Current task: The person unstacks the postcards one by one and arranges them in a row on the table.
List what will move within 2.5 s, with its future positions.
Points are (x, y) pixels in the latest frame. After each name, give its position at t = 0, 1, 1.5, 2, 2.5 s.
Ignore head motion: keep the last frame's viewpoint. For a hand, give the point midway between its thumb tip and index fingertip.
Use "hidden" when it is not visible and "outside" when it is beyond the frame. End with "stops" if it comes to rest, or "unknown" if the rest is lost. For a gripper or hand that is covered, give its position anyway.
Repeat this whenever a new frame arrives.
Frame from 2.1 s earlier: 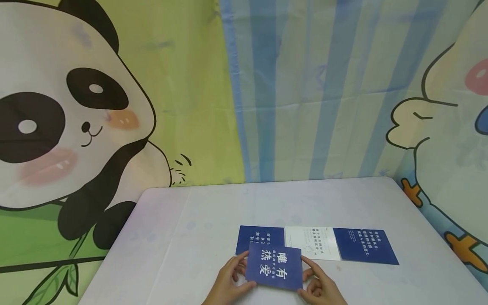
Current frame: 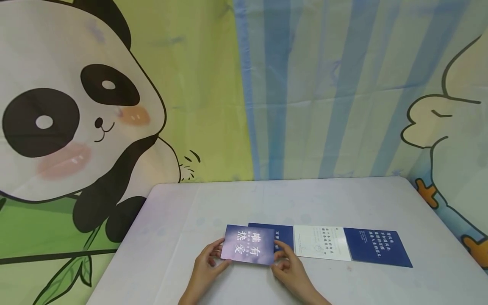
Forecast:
blue postcard with four large white characters: (249, 245) (231, 240) (225, 240) stops
left hand: (225, 253) (209, 249) (203, 248) stops
right hand: (271, 257) (252, 252) (245, 249) (242, 246) (240, 246)

